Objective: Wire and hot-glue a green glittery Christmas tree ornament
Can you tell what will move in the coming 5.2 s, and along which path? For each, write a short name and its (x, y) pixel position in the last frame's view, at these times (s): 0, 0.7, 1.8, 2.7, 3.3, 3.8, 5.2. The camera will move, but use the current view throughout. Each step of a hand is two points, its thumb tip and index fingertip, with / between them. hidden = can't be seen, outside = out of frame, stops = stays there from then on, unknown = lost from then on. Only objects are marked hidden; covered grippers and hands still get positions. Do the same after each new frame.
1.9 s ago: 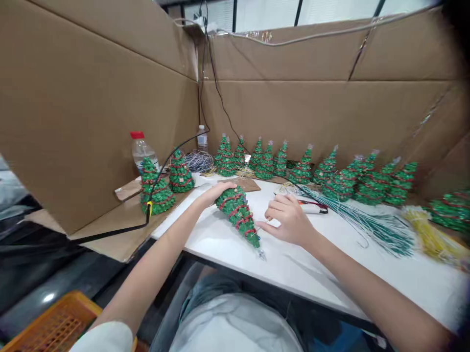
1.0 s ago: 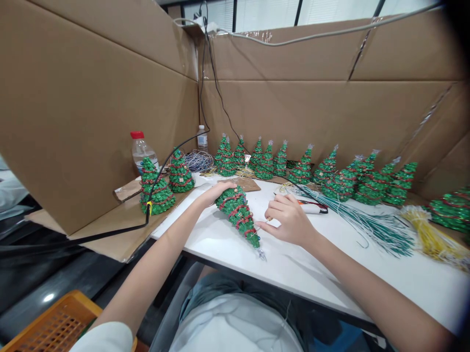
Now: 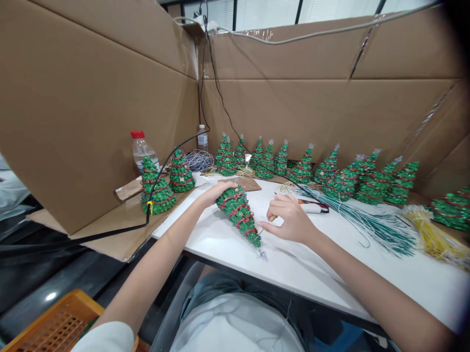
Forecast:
green glittery Christmas tree ornament: (239, 212) (238, 212) (246, 218) (242, 210) stops
wooden-handled awl: (271, 219) (266, 207) (270, 200) (274, 212) (271, 216) (282, 194) (275, 216)
left hand: (238, 185)/(238, 190) (228, 174)/(223, 184) (257, 204)/(253, 204) (242, 181)/(242, 181) (242, 185)/(241, 189) (242, 184)/(237, 192) (243, 183)/(236, 192)
right hand: (259, 222)/(272, 224) (268, 202)/(273, 208) (273, 196)/(276, 203) (264, 216)/(276, 215) (258, 223)/(274, 218) (278, 194)/(288, 201) (288, 199)/(283, 196)

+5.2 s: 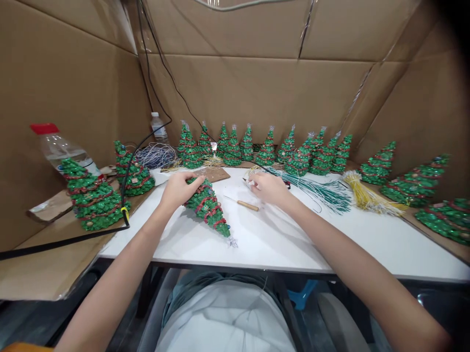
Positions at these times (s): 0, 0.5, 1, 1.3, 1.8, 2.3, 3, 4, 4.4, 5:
left hand: (205, 177)/(200, 188) (181, 157)/(194, 179) (130, 157)/(178, 165) (129, 156)/(165, 162) (175, 162)/(182, 188) (180, 187)/(182, 188) (179, 186)/(183, 186) (176, 184)/(181, 183) (182, 177)/(183, 177) (183, 174)/(183, 177)
right hand: (253, 186)/(249, 184) (298, 173)/(296, 171) (300, 181)/(297, 178) (302, 181)/(299, 179) (302, 181)/(299, 181) (301, 180)/(299, 182) (300, 183)/(299, 183) (299, 182)/(298, 183) (297, 177)/(296, 172) (335, 176)/(344, 173)

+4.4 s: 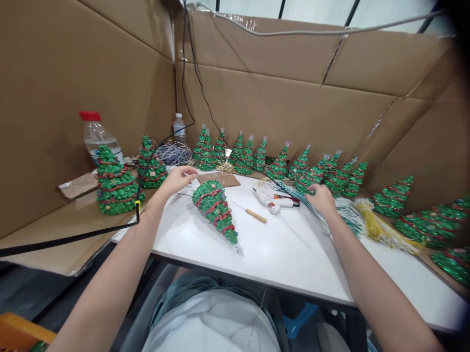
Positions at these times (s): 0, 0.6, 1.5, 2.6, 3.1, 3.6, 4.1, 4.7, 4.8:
bundle of yellow wires: (380, 227) (390, 229) (389, 197) (355, 201) (347, 201) stops
single yellow wire: hidden hidden hidden hidden (326, 199) (350, 173) (278, 156) (264, 166) (262, 169)
right hand: (307, 194)/(307, 189) (347, 199)/(357, 199) (388, 196)/(388, 194) (314, 222)/(313, 226) (323, 198)/(319, 202) (371, 160)/(370, 162) (296, 144)/(294, 147) (274, 168)/(275, 172) (271, 172)/(270, 175)

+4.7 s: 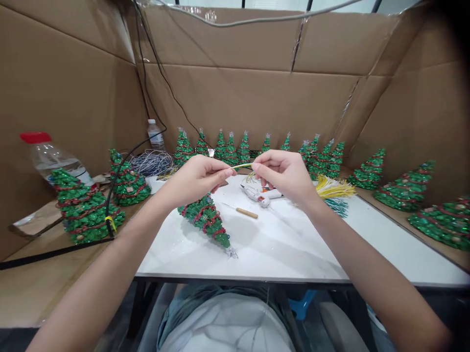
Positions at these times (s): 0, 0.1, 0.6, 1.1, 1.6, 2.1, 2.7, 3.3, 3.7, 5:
single yellow wire: (242, 165) (241, 169) (240, 182) (240, 184) (241, 185) (249, 194) (250, 203) (249, 205) (271, 176) (279, 210)
left hand: (236, 173)/(232, 187) (236, 175)/(226, 191) (230, 186)/(219, 203) (230, 191)/(222, 205) (232, 192)/(226, 205) (244, 194)/(245, 198) (249, 202)/(247, 207) (250, 205)/(247, 209) (225, 188)/(224, 192) (200, 181)/(196, 185)
right hand: (252, 166)/(254, 170) (250, 170)/(250, 174) (254, 187)/(251, 188) (255, 189)/(253, 188) (258, 191)/(256, 196) (253, 198)/(251, 199) (253, 203)/(251, 206) (253, 205)/(251, 209) (276, 178)/(278, 180) (236, 215)/(232, 219)

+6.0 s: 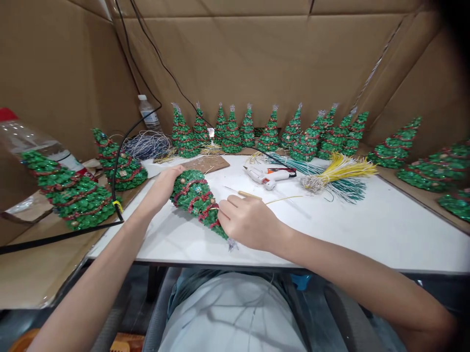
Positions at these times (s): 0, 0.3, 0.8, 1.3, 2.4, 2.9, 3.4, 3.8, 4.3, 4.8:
single yellow wire: (278, 199) (278, 201) (228, 201) (274, 212) (231, 206) (229, 207) (231, 207) stops
left hand: (183, 171)/(184, 180) (180, 173)/(182, 183) (192, 188)/(191, 194) (192, 195)/(188, 197) (195, 194)/(194, 199) unknown
right hand: (225, 213)/(228, 222) (224, 215)/(228, 223) (230, 206)/(223, 206) (227, 214)/(217, 209) (240, 208)/(239, 212) (234, 209)/(234, 211) (243, 208)/(237, 213) (245, 211)/(242, 215) (240, 213)/(229, 212) (241, 213)/(236, 212)

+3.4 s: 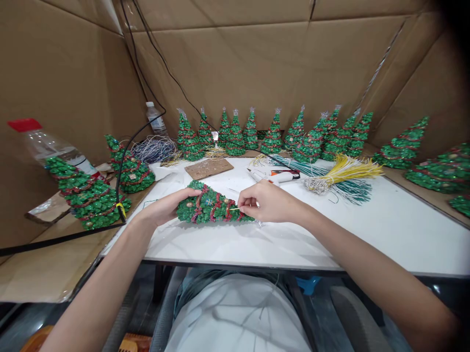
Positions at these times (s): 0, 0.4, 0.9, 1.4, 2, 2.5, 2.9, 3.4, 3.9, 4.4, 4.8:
left hand: (205, 192)/(206, 197) (204, 186)/(209, 193) (202, 185)/(204, 203) (186, 175)/(197, 199) (175, 173)/(180, 204) (173, 177)/(178, 201) (179, 205)/(182, 210) (178, 210)/(183, 214) (180, 213)/(181, 216) (180, 213)/(181, 220) (181, 210)/(182, 216)
right hand: (247, 209)/(242, 213) (249, 211)/(246, 216) (244, 214)/(234, 213) (245, 214)/(240, 213) (244, 215)/(243, 213) (241, 211)/(245, 217) (240, 213)/(246, 218) (240, 215)/(244, 220) (241, 217)/(243, 221) (236, 209)/(238, 215) (238, 209)/(236, 215)

